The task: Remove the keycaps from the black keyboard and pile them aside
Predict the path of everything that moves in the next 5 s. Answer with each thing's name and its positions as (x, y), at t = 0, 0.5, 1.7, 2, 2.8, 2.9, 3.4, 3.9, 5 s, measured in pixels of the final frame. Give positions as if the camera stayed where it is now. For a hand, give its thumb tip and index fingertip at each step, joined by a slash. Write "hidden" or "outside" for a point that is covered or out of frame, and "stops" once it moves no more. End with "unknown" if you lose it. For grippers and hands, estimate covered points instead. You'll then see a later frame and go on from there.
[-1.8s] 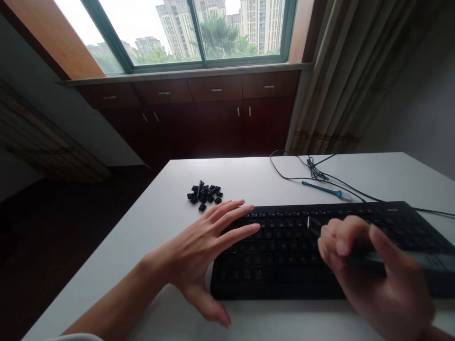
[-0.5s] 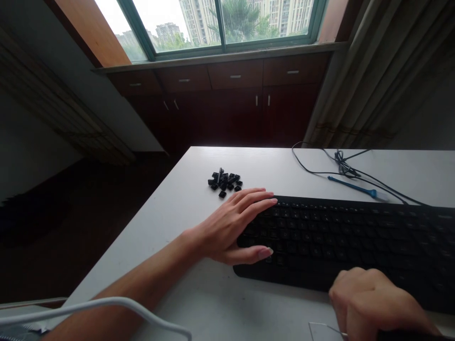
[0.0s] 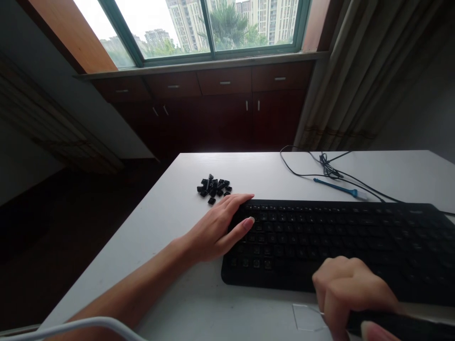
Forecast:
dark-handled wire keycap puller: (387, 323) (388, 293) (388, 241) (374, 245) (350, 259) (348, 258) (346, 257) (344, 259) (314, 296)
right hand: outside (332, 289)/(339, 339) (329, 212)/(324, 211) (322, 219)/(320, 218) (314, 228)/(304, 221) (313, 227)/(303, 219) (313, 230)/(301, 221) (311, 232)/(302, 221) (290, 269)/(289, 268)

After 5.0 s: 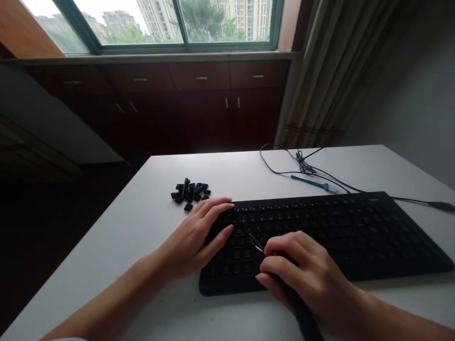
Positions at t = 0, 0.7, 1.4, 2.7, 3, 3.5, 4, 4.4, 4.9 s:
dark-handled wire keycap puller: (291, 296) (314, 285) (219, 180) (219, 184) (219, 183) (223, 186) (247, 148) (279, 175) (299, 204)
left hand: (230, 228)/(238, 206) (227, 219)/(235, 202) (225, 213)/(232, 210) (226, 214)/(231, 210) (226, 215)/(231, 210) (228, 219)/(233, 203) (232, 228)/(238, 207) (240, 270)/(250, 224) (236, 237)/(242, 219)
right hand: (270, 271)/(269, 271) (268, 258)/(268, 258) (199, 194)/(233, 204) (205, 192)/(229, 210) (208, 192)/(229, 211) (202, 204)/(241, 214) (220, 155)/(253, 182) (249, 170)/(272, 199) (272, 194)/(275, 223)

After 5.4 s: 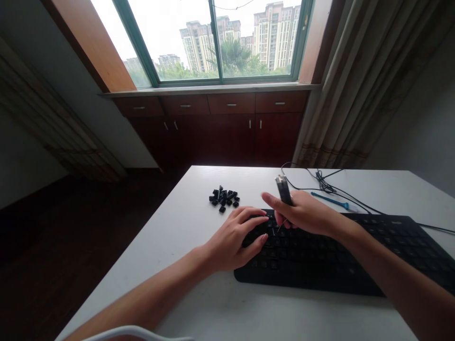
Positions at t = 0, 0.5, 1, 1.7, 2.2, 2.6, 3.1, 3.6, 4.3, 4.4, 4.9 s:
dark-handled wire keycap puller: (286, 198) (277, 195) (273, 194) (279, 194) (281, 207) (289, 209) (289, 210) (298, 212) (313, 218) (314, 215) (304, 217)
left hand: (266, 239)/(274, 221) (262, 239)/(272, 232) (262, 239)/(273, 230) (263, 238)/(274, 231) (278, 239)/(287, 217) (283, 238)/(287, 234) (280, 235)/(284, 209) (278, 233)/(290, 208) (272, 229)/(269, 225) (271, 227)/(268, 223) (234, 195)/(238, 193)
right hand: (265, 199)/(281, 226) (258, 196)/(280, 217) (257, 195)/(279, 214) (261, 196)/(280, 224) (272, 214)/(280, 233) (267, 210)/(283, 234) (266, 209)/(269, 226) (273, 205)/(274, 224) (285, 208)/(293, 234) (285, 205)/(294, 232) (277, 210)/(282, 237)

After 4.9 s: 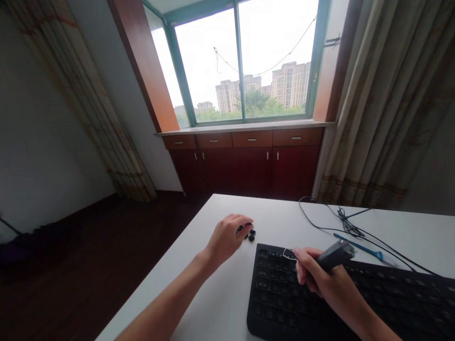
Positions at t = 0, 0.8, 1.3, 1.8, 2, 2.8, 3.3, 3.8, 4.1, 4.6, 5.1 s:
dark-handled wire keycap puller: (325, 260) (327, 246) (324, 246) (325, 246) (323, 245) (300, 234) (301, 231) (300, 234) stops
black keycap: (241, 228) (264, 238) stops
left hand: (252, 227)/(255, 225) (292, 277)/(299, 268) (292, 279)/(301, 274) stops
right hand: (294, 249)/(301, 282) (300, 236)/(314, 277) (298, 238)/(317, 283) (301, 236)/(306, 270) (299, 238)/(309, 273) (285, 239)/(303, 263) (284, 235)/(305, 261) stops

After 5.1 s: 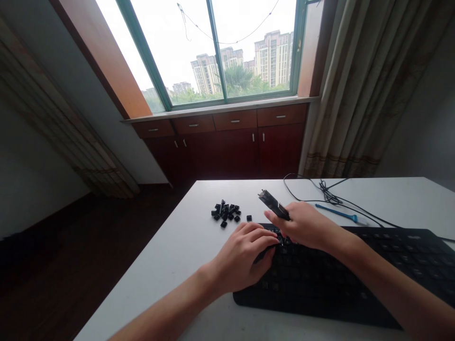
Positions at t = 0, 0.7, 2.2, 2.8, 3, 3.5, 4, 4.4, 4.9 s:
dark-handled wire keycap puller: (279, 210) (280, 216) (279, 213) (279, 218) (279, 219) (277, 221) (282, 220) (290, 221) (291, 222)
left hand: (273, 251)/(284, 245) (273, 251)/(284, 246) (277, 257)/(285, 250) (273, 254)/(282, 248) (272, 252)/(281, 249) (271, 252)/(280, 248) (271, 251)/(279, 248) (270, 252)/(279, 247) (289, 265)/(294, 241)
right hand: (264, 214)/(285, 236) (265, 225)/(288, 241) (268, 218)/(285, 239) (265, 230)/(285, 248) (265, 232)/(284, 248) (265, 235)/(284, 249) (271, 228)/(285, 246) (275, 221)/(286, 250) (273, 225)/(282, 252)

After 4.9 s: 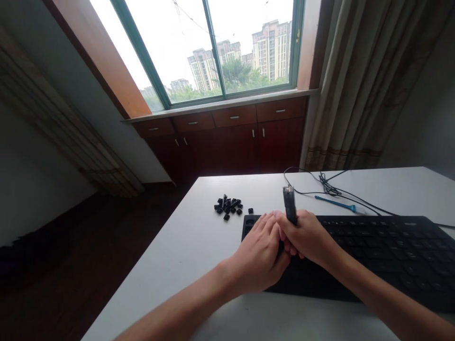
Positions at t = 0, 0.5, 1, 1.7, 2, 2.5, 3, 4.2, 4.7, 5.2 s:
dark-handled wire keycap puller: (291, 213) (294, 223) (299, 222) (307, 224) (314, 217) (318, 216) (315, 216) (310, 216) (310, 217) (308, 219)
black keycap: hidden hidden hidden hidden hidden (268, 225) (238, 211) hidden hidden hidden
left hand: (289, 252)/(294, 230) (286, 255)/(293, 220) (290, 256)/(294, 220) (286, 245)/(295, 221) (279, 244)/(276, 228) (269, 229)/(271, 226) (242, 210)/(244, 209) (274, 236)/(281, 222) (273, 232)/(278, 222) (276, 236)/(279, 225)
right hand: (274, 216)/(283, 240) (271, 221)/(287, 247) (276, 221)/(289, 244) (281, 217)/(294, 243) (288, 206)/(292, 234) (290, 205)/(294, 234) (287, 208)/(292, 236) (285, 205)/(277, 224) (288, 207)/(282, 219) (295, 199)/(283, 219)

